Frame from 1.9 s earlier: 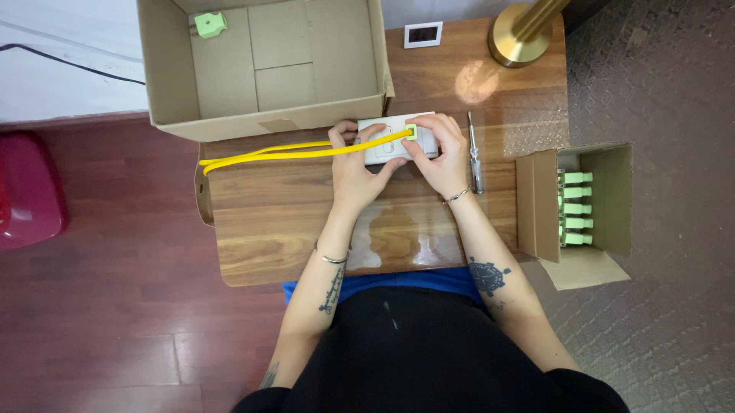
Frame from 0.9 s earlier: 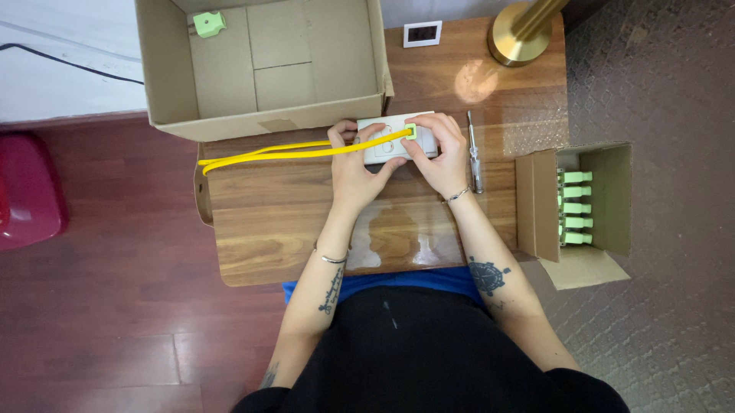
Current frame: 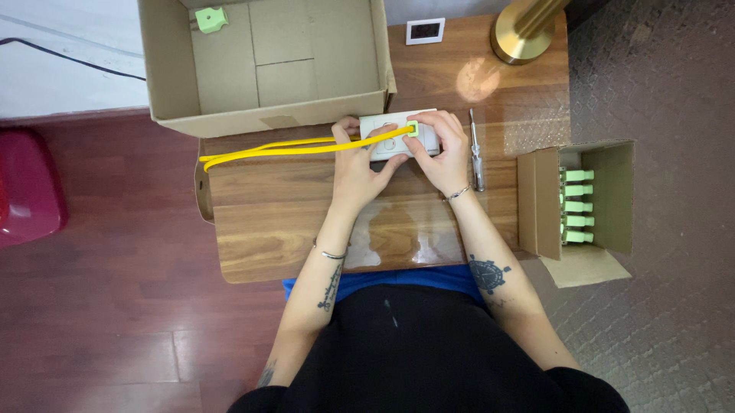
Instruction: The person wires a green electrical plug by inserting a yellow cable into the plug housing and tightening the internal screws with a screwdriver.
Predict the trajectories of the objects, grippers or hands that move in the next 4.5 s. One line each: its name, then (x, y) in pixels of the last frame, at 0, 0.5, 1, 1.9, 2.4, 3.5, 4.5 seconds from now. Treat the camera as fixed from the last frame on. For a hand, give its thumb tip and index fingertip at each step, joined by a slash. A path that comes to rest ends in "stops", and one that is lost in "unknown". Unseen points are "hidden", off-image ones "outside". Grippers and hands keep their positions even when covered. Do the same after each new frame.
green plug body: (412, 128) (413, 129) (413, 130) (412, 132) (411, 132) (417, 184) (414, 183)
yellow cable: (293, 151) (294, 151) (293, 152) (293, 153) (293, 152) (286, 176) (286, 175)
left hand: (408, 157)/(394, 125) (388, 138)/(373, 116) (391, 142)/(370, 127) (409, 155)/(386, 119) (410, 154)/(387, 118) (402, 202)/(403, 198) (413, 194)/(406, 179)
right hand: (404, 134)/(409, 119) (405, 134)/(410, 119) (402, 135)/(409, 119) (407, 148)/(407, 118) (405, 138)/(405, 121) (415, 195)/(417, 175) (470, 170)/(487, 171)

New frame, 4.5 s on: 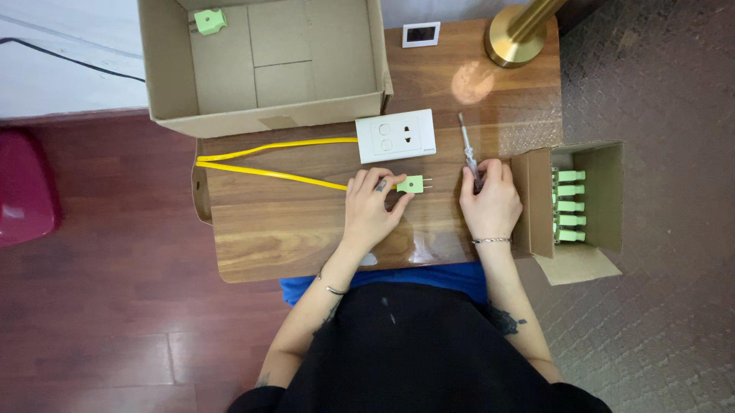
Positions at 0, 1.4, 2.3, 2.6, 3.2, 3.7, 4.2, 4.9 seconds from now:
clear-handled screwdriver: (469, 154) (428, 169) (426, 181) (421, 180) (420, 183) (424, 190) (415, 182) (420, 186)
right hand: (466, 171)/(482, 172) (413, 171)/(434, 173) (412, 189)/(424, 173) (419, 179)/(408, 178) (413, 187)/(404, 184) (402, 202)/(414, 183) (423, 182)/(399, 175) (416, 190)/(406, 184)

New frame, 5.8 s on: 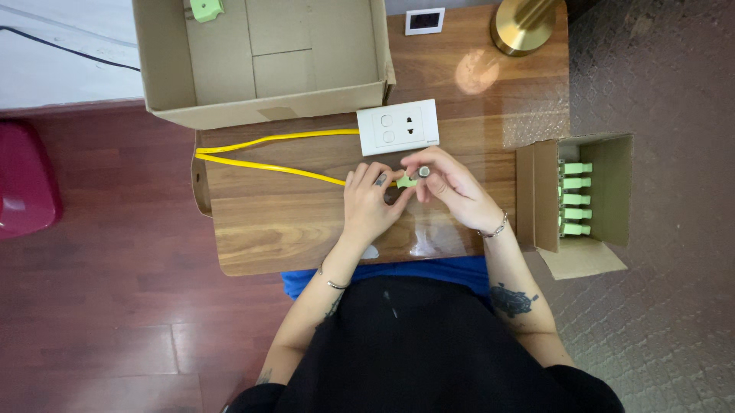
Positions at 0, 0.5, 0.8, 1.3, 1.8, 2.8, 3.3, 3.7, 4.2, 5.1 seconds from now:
green plug cover: hidden hidden hidden hidden hidden hidden hidden hidden (410, 189) (425, 165)
clear-handled screwdriver: (421, 173) (425, 180) (423, 171) (417, 175) (451, 166) (470, 139) stops
left hand: (411, 189)/(402, 177) (410, 190)/(402, 176) (410, 189)/(401, 177) (409, 189)/(401, 178) (413, 188)/(402, 176) (410, 190)/(407, 173) (406, 201)/(406, 185) (401, 200)/(401, 178) (388, 195)/(391, 193) (389, 192)/(391, 191)
right hand: (429, 174)/(404, 163) (407, 193)/(417, 177) (428, 171)/(405, 167) (406, 183)/(407, 169) (440, 166)/(444, 156) (454, 167)/(445, 162) (421, 192)/(420, 181) (413, 198)/(414, 182) (413, 200)/(412, 180) (434, 171)/(431, 159)

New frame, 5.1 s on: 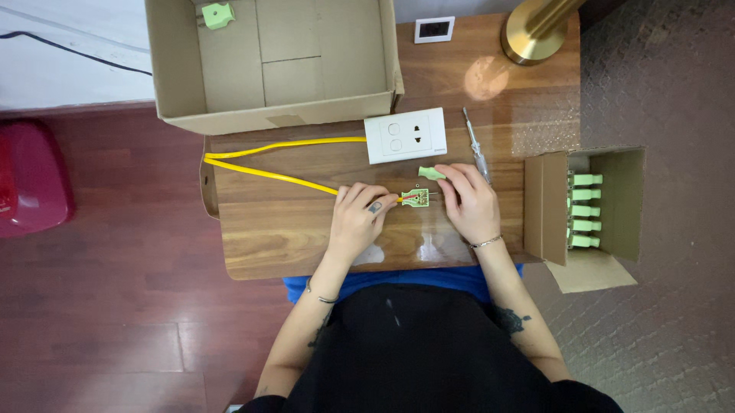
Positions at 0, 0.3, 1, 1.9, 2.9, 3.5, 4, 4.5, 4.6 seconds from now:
metal plug prong: (432, 201) (433, 201) (433, 201) (433, 201) (432, 201) (430, 201) (431, 202) (440, 189) (440, 188)
left hand: (394, 200)/(397, 200) (395, 201)/(397, 200) (394, 200)/(397, 199) (395, 201)/(397, 199) (393, 200)/(396, 200) (394, 201)/(396, 200) (393, 202)/(396, 200) (387, 205)/(394, 201) (381, 208)/(393, 203)
right hand: (440, 179)/(437, 168) (439, 184)/(431, 174) (449, 180)/(439, 172) (449, 185)/(447, 171) (451, 186)/(450, 185) (434, 204)/(434, 199) (436, 203)/(434, 201) (448, 193)/(447, 192) (449, 193)/(448, 190)

